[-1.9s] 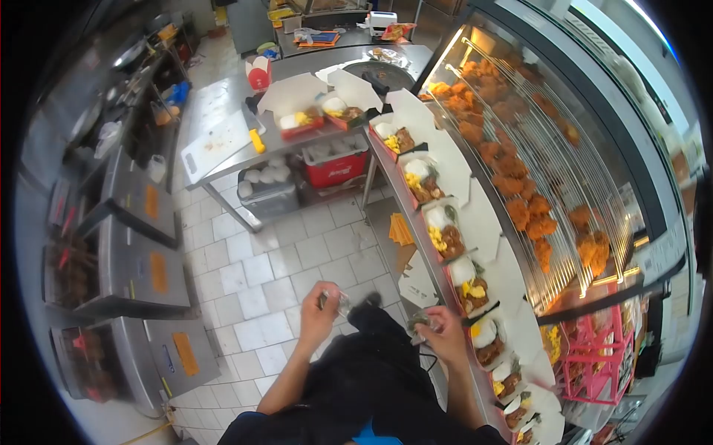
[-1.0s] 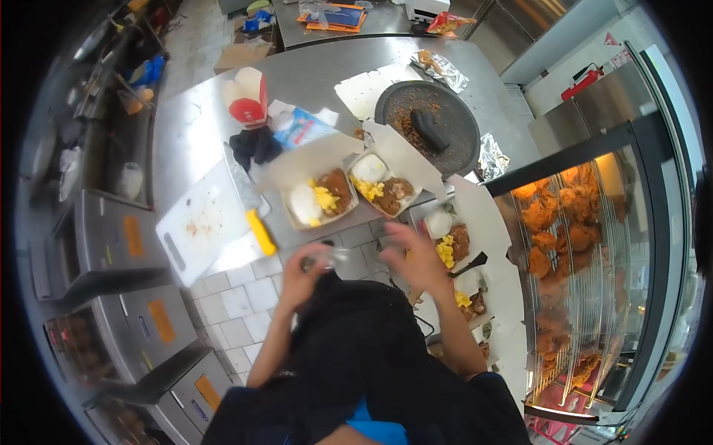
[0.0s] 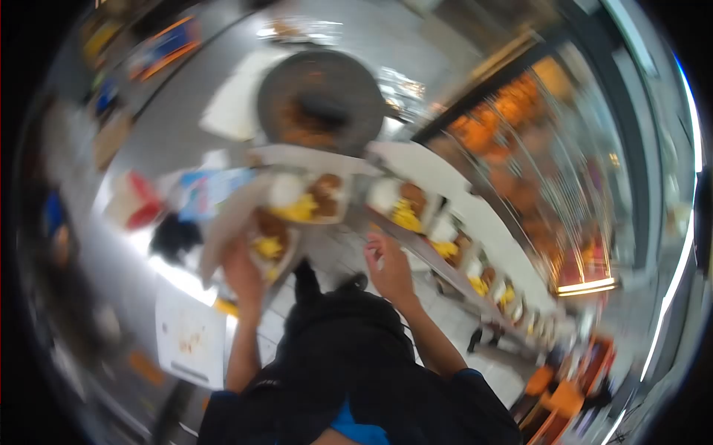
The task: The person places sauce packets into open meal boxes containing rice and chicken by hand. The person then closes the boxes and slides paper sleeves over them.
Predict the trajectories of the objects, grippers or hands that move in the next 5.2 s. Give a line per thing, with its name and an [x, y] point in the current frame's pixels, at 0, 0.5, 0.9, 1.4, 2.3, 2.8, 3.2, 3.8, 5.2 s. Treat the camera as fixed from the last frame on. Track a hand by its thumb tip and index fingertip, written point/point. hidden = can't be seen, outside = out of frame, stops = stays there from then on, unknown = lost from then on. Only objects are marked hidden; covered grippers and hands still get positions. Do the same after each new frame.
clear packet of brown sauce: hidden hidden hidden hidden hidden hidden [586, 259] [550, 347] [538, 353]
left hand: [244, 256]/[239, 239] [423, 311]/[428, 299] [367, 328]/[359, 323] [455, 328]/[453, 328] [464, 379]/[461, 381] [459, 382]/[457, 381] [462, 367]/[460, 365] [564, 349]/[558, 344] [550, 352]/[545, 349]
right hand: [367, 254]/[369, 239] [389, 393]/[387, 395] [446, 388]/[444, 386] [533, 364]/[531, 360] [583, 257]/[584, 253] [585, 252]/[585, 249] [585, 269]/[590, 265] [564, 350]/[567, 345] [555, 356]/[555, 352]

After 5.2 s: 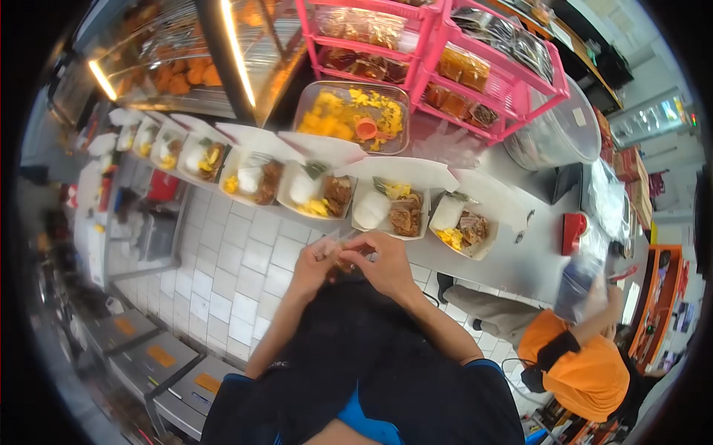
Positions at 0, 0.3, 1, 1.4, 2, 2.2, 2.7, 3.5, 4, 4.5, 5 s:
clear packet of brown sauce: [338, 258] [295, 285] [265, 180] stops
clear packet of brown sauce: [350, 256] [339, 186] stops
clear packet of brown sauce: hidden hidden hidden [408, 44] [249, 194] [223, 185] [148, 178] [144, 148] [126, 150] [129, 135] [133, 136]
clear packet of brown sauce: hidden hidden hidden hidden hidden hidden hidden [167, 161] [178, 152] stops
clear packet of brown sauce: hidden hidden hidden hidden hidden hidden hidden hidden [140, 153] [153, 141] [153, 141]
left hand: [338, 248]/[344, 244] [279, 274]/[293, 270] [231, 214]/[229, 204] [227, 273]/[226, 268] [208, 193]/[224, 169] [194, 182]/[210, 176] [128, 175]/[136, 168] [123, 151]/[130, 146] [109, 146]/[112, 147] [112, 135]/[112, 128] [138, 193]/[139, 189]
right hand: [346, 256]/[349, 247] [340, 213]/[343, 207] [344, 164]/[347, 157] [383, 33]/[404, 34] [225, 182]/[230, 169] [197, 185]/[200, 175] [165, 167]/[168, 156] [129, 150]/[130, 148] [118, 148]/[120, 141] [123, 147]/[127, 138] [226, 88]/[237, 83]

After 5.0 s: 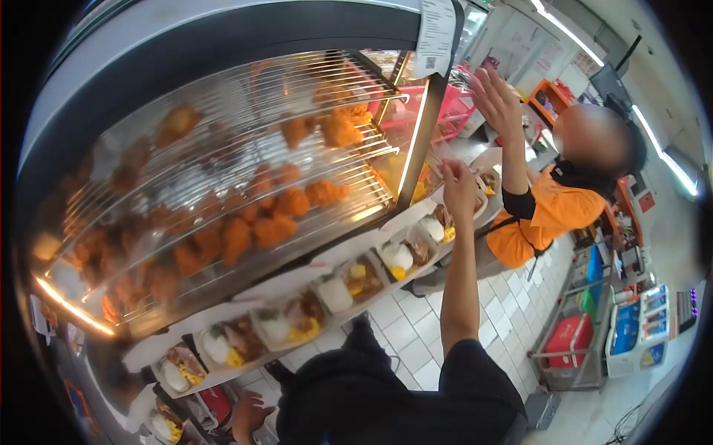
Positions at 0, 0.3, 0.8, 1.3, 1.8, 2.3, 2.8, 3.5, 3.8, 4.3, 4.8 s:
red meal box with rice and chicken: [470, 200] [470, 200] [470, 200] [470, 200] [470, 200] [470, 200] [470, 200] [470, 200] [470, 200] [466, 208] [499, 202]
red meal box with rice and chicken: [439, 226] [439, 226] [439, 226] [439, 226] [439, 226] [439, 226] [439, 226] [439, 226] [439, 226] [430, 222] [465, 204]
clear packet of brown sauce: hidden hidden [412, 104] [380, 297] [203, 428] hidden hidden hidden hidden hidden hidden
clear packet of brown sauce: hidden hidden hidden [377, 317] outside outside hidden hidden hidden hidden hidden
left hand: [270, 408]/[261, 406] [319, 392]/[319, 396] [351, 391]/[352, 394] [362, 338]/[353, 324] outside outside [327, 373]/[326, 370] [464, 269]/[460, 276] [453, 232]/[459, 236] [437, 234]/[435, 232] [481, 202]/[476, 192]
right hand: [444, 166]/[443, 161] [404, 109]/[407, 107] [407, 101]/[406, 100] [387, 286]/[387, 283] [201, 426]/[192, 416] [291, 386]/[284, 377] [451, 331]/[446, 326] [492, 247]/[485, 247] [490, 219]/[486, 218] [478, 222]/[478, 213] [499, 193]/[504, 186]

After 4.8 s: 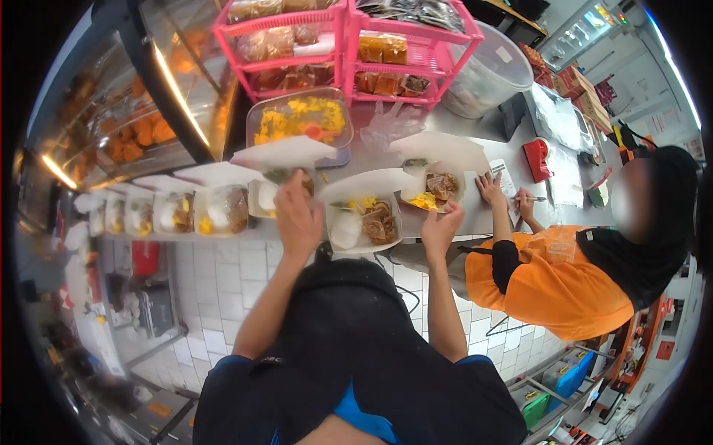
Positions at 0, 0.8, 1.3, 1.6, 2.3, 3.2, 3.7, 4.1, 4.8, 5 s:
red meal box with rice and chicken: [363, 221] [371, 220] [369, 216] [371, 218] [381, 214] [435, 168] stops
red meal box with rice and chicken: [278, 191] [283, 192] [283, 192] [283, 192] [283, 192] [280, 192] [328, 203] [334, 210] stops
red meal box with rice and chicken: [432, 186] [488, 194] stops
left hand: [318, 204]/[306, 183] [331, 232]/[339, 215] [339, 218]/[346, 203] [344, 224]/[347, 203] [375, 236]/[390, 207] [307, 245]/[304, 241] [292, 202]/[283, 189] [303, 221]/[304, 199] [302, 216]/[310, 193] [307, 215]/[309, 192]
right hand: [431, 212]/[451, 208] [407, 219]/[411, 204] [398, 224]/[404, 200] [400, 228]/[404, 204] [396, 238]/[400, 207] [316, 200]/[326, 177] [371, 201]/[385, 185] [356, 224]/[370, 201] [354, 228]/[364, 193] [349, 236]/[364, 194]

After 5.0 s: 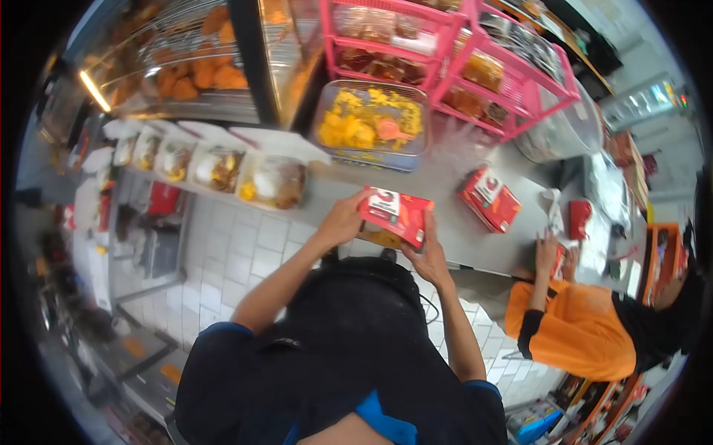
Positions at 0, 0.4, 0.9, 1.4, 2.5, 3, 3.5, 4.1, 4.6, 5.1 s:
red meal box with rice and chicken: [394, 218] [407, 213] [412, 210] [478, 204] [554, 248] stops
red meal box with rice and chicken: [273, 181] [273, 181] [273, 181] [273, 181] [384, 209] [385, 214] [387, 213] [380, 209] [389, 202] [399, 214]
left hand: [368, 216]/[376, 192] [390, 247]/[389, 197] [389, 230]/[407, 213] [471, 223]/[505, 200] [349, 203]/[342, 188] [354, 215]/[360, 192] [352, 202]/[369, 182] [369, 240]/[365, 191] [376, 231]/[399, 209] [401, 255]/[422, 224]
right hand: [401, 248]/[429, 210] [403, 238]/[419, 209] [415, 241]/[405, 214] [486, 238]/[496, 219] [417, 217]/[425, 209] [410, 227]/[422, 211] [420, 223]/[426, 196] [400, 238]/[421, 210] [398, 241]/[400, 216] [412, 250]/[418, 232]

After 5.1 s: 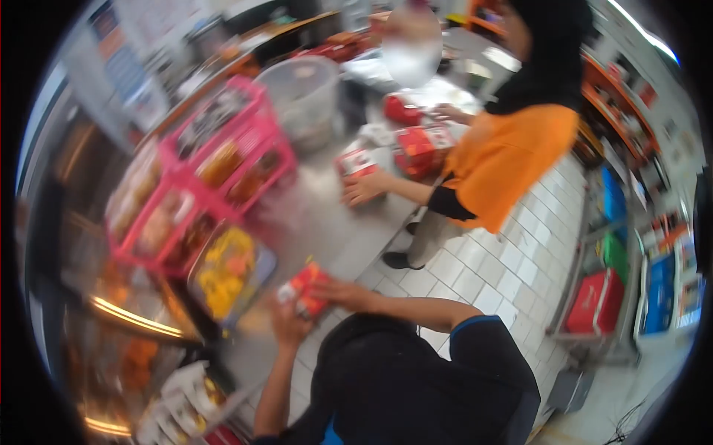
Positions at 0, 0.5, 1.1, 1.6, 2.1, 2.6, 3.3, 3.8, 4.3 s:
red meal box with rice and chicken: [304, 291] [334, 228] [342, 219] [342, 219] [342, 219] [342, 219] hidden hidden hidden
red meal box with rice and chicken: [200, 389] [200, 389] [216, 385] [258, 330] [254, 327] [257, 330] [255, 332] [258, 330] [293, 255]
left hand: [321, 314]/[302, 288] [304, 354]/[302, 350] [253, 427]/[260, 425] [246, 351]/[241, 346] [242, 348]/[231, 339] [240, 339]/[234, 322] [284, 346]/[266, 320] [284, 338]/[268, 312] [251, 382]/[248, 378]
right hand: [330, 300]/[312, 291] [316, 280]/[303, 268] [234, 368]/[231, 359] [293, 299]/[299, 292] [285, 304]/[277, 293] [278, 312]/[269, 283] [286, 338]/[266, 314] [299, 322]/[276, 312] [278, 292]/[265, 282]

